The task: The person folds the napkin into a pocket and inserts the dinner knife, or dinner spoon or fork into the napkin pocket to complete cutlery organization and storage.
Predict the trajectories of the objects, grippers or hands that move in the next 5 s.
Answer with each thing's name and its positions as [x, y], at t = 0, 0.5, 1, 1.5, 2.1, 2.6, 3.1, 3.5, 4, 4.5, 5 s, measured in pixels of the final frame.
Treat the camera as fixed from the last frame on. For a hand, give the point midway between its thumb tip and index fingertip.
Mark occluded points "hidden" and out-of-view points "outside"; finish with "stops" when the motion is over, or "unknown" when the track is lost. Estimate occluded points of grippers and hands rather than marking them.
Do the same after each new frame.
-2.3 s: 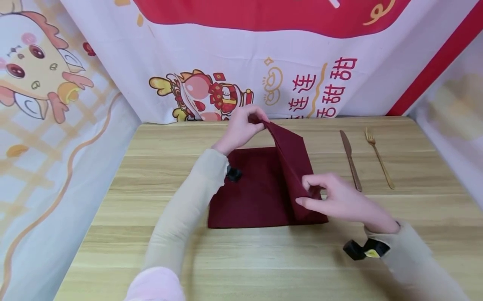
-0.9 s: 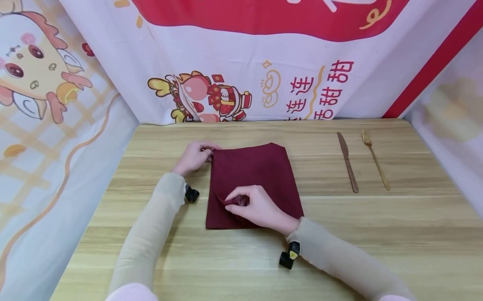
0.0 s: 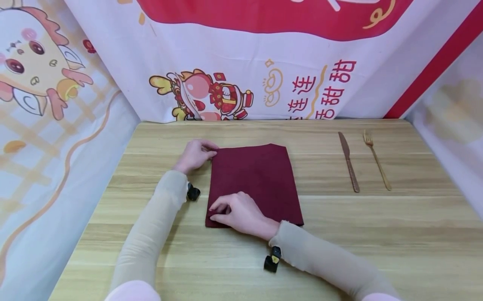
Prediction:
burgundy cloth napkin: [254, 183] [253, 184] [254, 186] [255, 186] [258, 190] [270, 191] [273, 172] stops
left hand: [214, 150] [214, 151] [217, 148] [218, 144] [225, 147] [234, 149] [235, 135] [233, 136] [239, 150] [239, 190] [237, 211]
right hand: [207, 214] [218, 198] [267, 143] [267, 146] [289, 155] [299, 156] [295, 139] [295, 137] [297, 144] [304, 170] [307, 206]

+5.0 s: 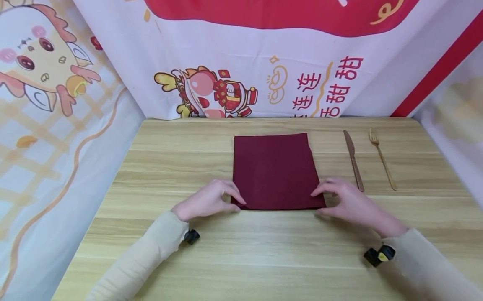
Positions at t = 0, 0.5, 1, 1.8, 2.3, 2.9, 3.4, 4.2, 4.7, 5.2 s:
left hand: [239, 207] [234, 204] [236, 216] [234, 146] [233, 139] [234, 144] [234, 145] [228, 148] [224, 164] [223, 178]
right hand: [309, 204] [313, 206] [311, 212] [318, 188] [318, 199] [316, 204] [315, 204] [322, 188] [324, 166] [316, 150]

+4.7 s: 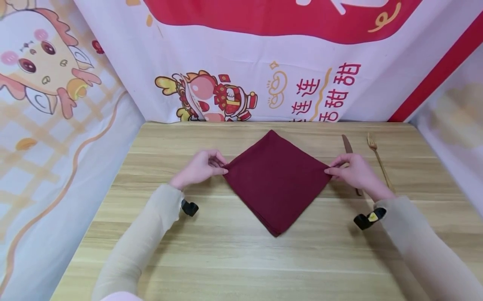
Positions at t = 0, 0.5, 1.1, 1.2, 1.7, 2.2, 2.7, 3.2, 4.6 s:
burgundy cloth napkin: [276, 179] [275, 176] [268, 169] stops
left hand: [224, 168] [222, 182] [222, 193] [222, 194] [222, 196] [217, 171] [240, 170] [260, 173] [293, 196]
right hand: [323, 170] [315, 154] [298, 134] [296, 131] [291, 135] [294, 140] [299, 154] [305, 171] [309, 199]

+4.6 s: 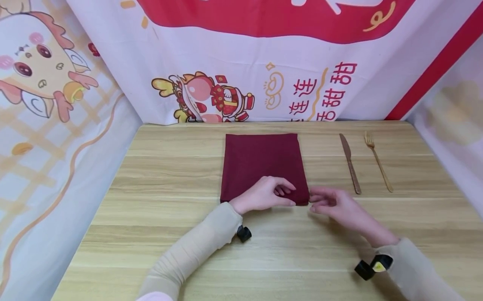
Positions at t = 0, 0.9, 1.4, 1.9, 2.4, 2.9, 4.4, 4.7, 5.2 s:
left hand: [290, 196] [291, 192] [293, 189] [289, 187] [288, 186] [282, 181] [261, 160] [251, 150] [241, 136]
right hand: [307, 199] [298, 192] [294, 192] [293, 190] [293, 191] [294, 192] [306, 200] stops

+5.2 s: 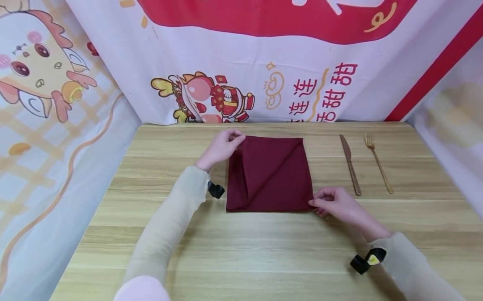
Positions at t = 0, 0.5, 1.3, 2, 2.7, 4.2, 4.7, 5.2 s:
left hand: [241, 137] [235, 132] [230, 137] [228, 141] [225, 137] [226, 165] [227, 177] [226, 188]
right hand: [306, 202] [307, 205] [308, 207] [309, 203] [315, 180] [305, 144] [300, 140] [296, 140]

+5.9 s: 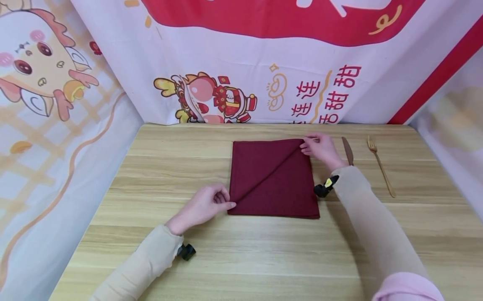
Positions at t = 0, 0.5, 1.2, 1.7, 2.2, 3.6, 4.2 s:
left hand: [229, 204] [225, 209] [221, 212] [223, 209] [222, 201] [223, 171] [223, 154]
right hand: [300, 138] [299, 140] [300, 140] [299, 139] [299, 139] [296, 143] [277, 157]

